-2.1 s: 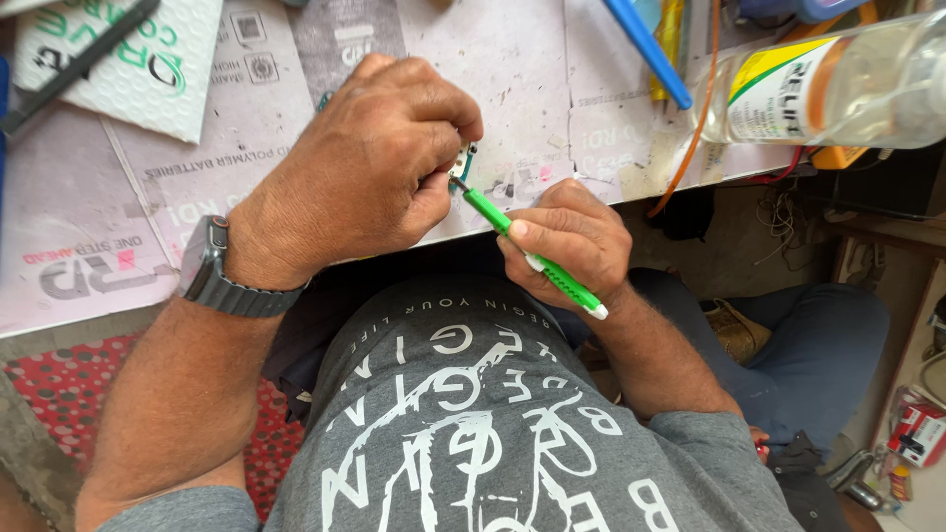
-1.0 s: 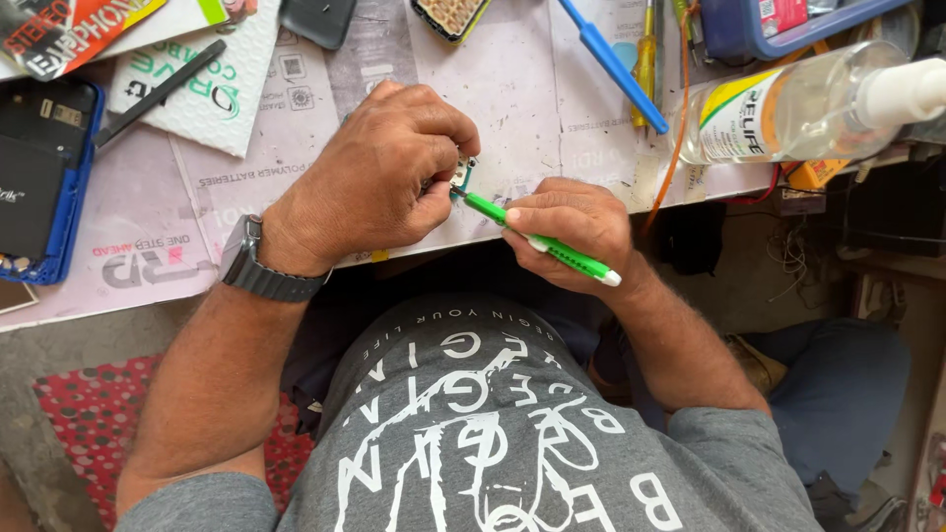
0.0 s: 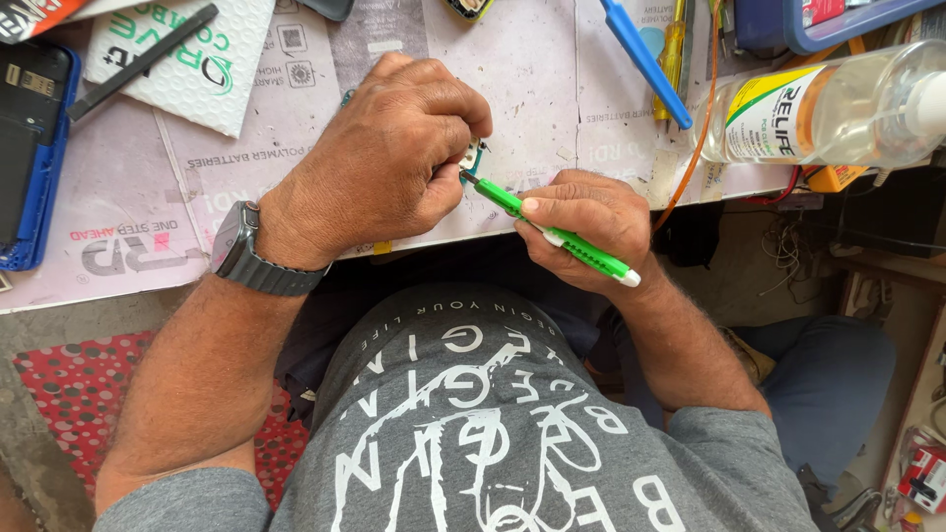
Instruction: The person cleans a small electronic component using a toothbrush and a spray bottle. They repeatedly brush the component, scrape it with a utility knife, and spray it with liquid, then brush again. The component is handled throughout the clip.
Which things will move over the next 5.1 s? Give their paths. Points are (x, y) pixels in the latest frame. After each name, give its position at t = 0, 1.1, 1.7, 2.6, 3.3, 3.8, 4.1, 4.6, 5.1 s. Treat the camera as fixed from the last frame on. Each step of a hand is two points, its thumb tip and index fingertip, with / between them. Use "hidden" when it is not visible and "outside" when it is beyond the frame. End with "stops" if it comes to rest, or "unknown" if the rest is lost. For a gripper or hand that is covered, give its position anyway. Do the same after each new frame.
green utility knife: (551, 231) (538, 2) (640, 99) (613, 114) (596, 123) (586, 130) stops
small phone circuit board: (470, 158) (457, 68) (465, 83) (475, 65) (483, 70) stops
yellow and black keypad phone housing: (470, 4) outside outside stops
black phone back cover with battery: (328, 4) outside outside stops
left hand: (450, 160)/(450, 171) (445, 87)/(446, 80) (445, 85)/(441, 91) (450, 73)/(460, 67) (457, 76)/(464, 73) (462, 83)/(459, 86) (460, 81)/(457, 87) (461, 79)/(457, 82) (462, 72)/(458, 79)
right hand: (517, 220)/(528, 203) (489, 47)/outside (609, 106)/(590, 51) (596, 123)/(564, 87) (563, 130)/(560, 98) (551, 132)/(550, 107) (558, 130)/(551, 104) (557, 131)/(551, 102) (555, 131)/(547, 109)

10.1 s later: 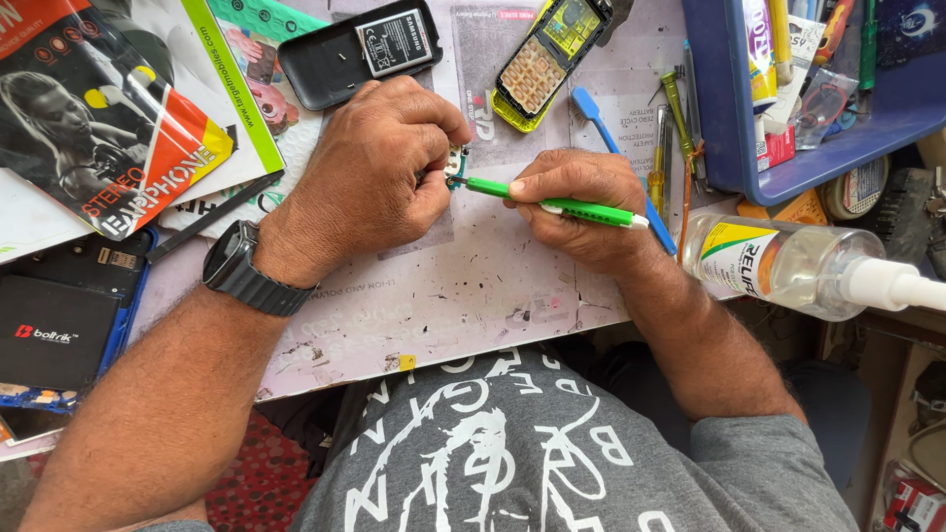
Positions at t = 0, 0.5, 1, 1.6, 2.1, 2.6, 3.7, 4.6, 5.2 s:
green utility knife: (550, 201) (547, 200) (547, 201) (545, 203) (547, 202) (546, 202) (545, 202) (550, 262) (547, 257)
blue toothbrush: (624, 167) (624, 167) (624, 167) (624, 167) (624, 167) (624, 167) (624, 167) (624, 167) (559, 215)
right hand: (523, 202)/(515, 190) (519, 202)/(515, 190) (522, 201)/(515, 189) (519, 206)/(511, 194) (520, 206)/(512, 191) (523, 207)/(512, 192) (521, 206)/(513, 194) (569, 267)/(543, 254) (564, 235)/(531, 220)

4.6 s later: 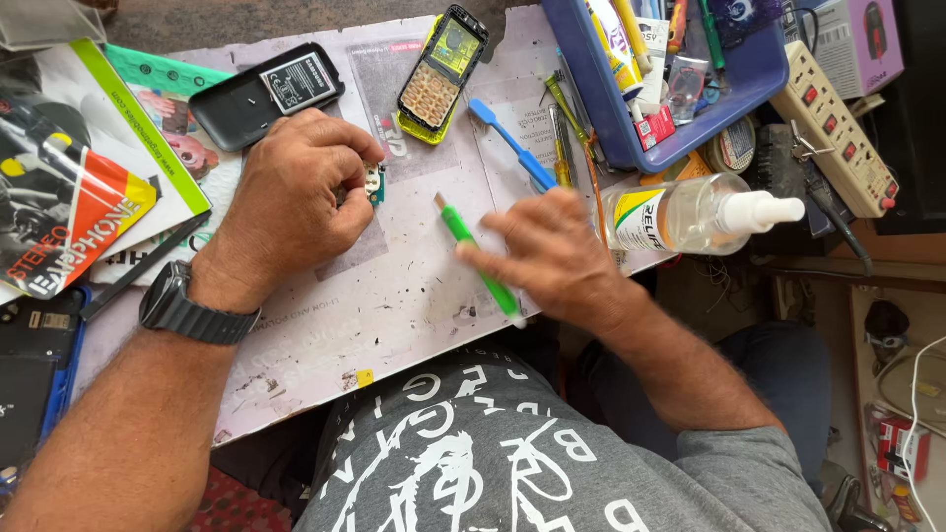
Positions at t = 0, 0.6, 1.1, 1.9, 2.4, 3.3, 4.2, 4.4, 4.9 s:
blue toothbrush: (528, 160) (478, 214) (471, 195) (515, 192) (485, 198) stops
clear spray bottle: (690, 216) (690, 216) (690, 216) (690, 216) (690, 216) (572, 143) (536, 318) (531, 325) (510, 311)
small phone circuit board: (372, 183) (371, 182) (367, 179) (385, 181) (392, 182) (390, 189) (380, 189) (378, 190) (373, 184)
left hand: (357, 190)/(352, 201) (354, 186)/(347, 200) (354, 183)/(351, 194) (365, 183)/(365, 186) (380, 182)/(378, 187) (373, 193)/(367, 202) (362, 195)/(356, 204) (362, 195)/(356, 204) (357, 184)/(347, 199)
right hand: (493, 259)/(462, 250) (478, 230)/(442, 221) (457, 216)/(422, 196) (518, 216)/(503, 186) (691, 266)/(858, 264) (583, 179)/(640, 75) (631, 298)/(499, 197) (635, 292)/(476, 193) (547, 326)/(514, 141)

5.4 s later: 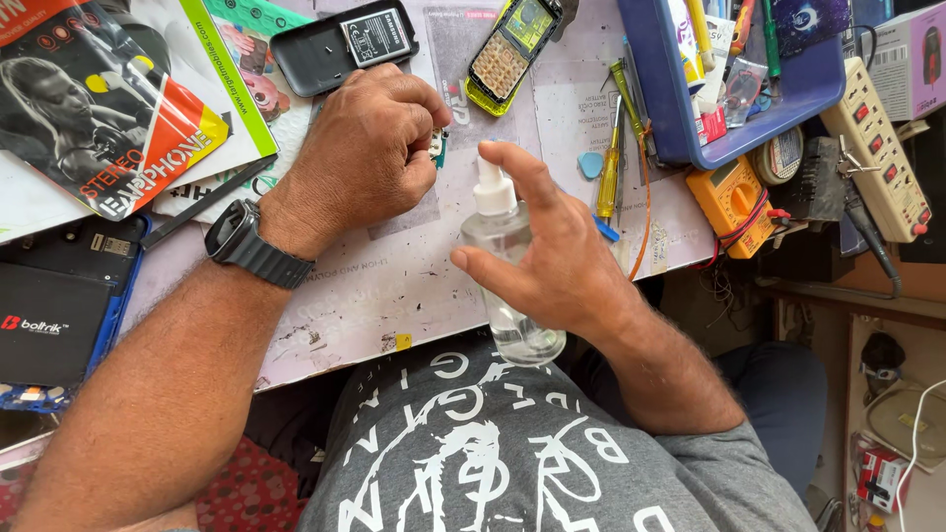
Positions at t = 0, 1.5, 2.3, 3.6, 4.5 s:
blue toothbrush: (597, 225) (597, 225) (571, 205) (538, 176) (533, 180)
clear spray bottle: (513, 273) (832, 262) (748, 222) stops
left hand: (420, 149)/(412, 159) (431, 154)/(438, 152) (419, 160)/(412, 170) stops
right hand: (463, 257)/(491, 148) (810, 248)/outside (554, 214)/(566, 188) (507, 190)/(501, 171) (494, 189)/(497, 175)

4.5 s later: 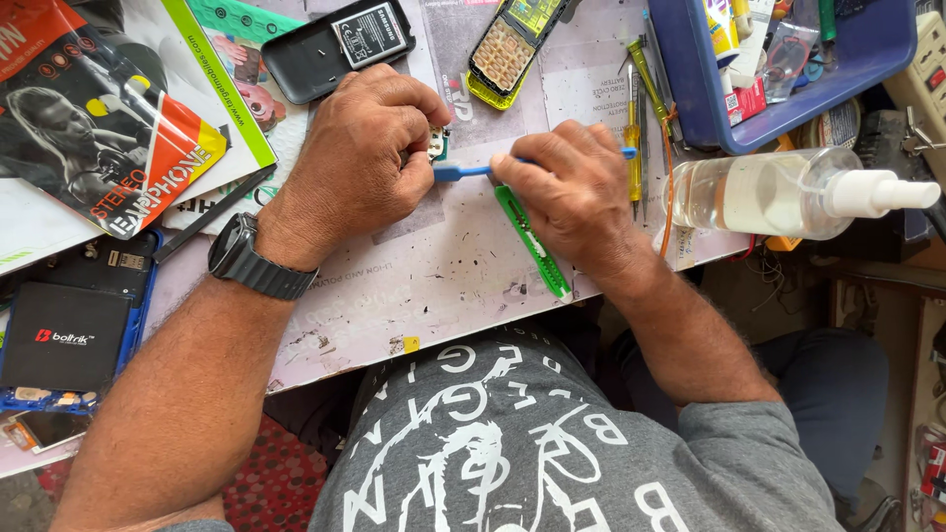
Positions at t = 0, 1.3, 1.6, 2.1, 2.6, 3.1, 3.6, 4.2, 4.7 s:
blue toothbrush: (535, 164) (535, 161) (537, 154) (532, 159) (534, 164) (559, 146) (561, 139) (580, 162) (588, 185)
right hand: (501, 173)/(502, 159) (504, 162)/(502, 157) (497, 173)/(502, 165) (501, 176)/(500, 165) (504, 172)/(505, 163) (521, 154)/(530, 147) (526, 148)/(537, 138) (555, 170)/(564, 151) (470, 185)/(466, 148)

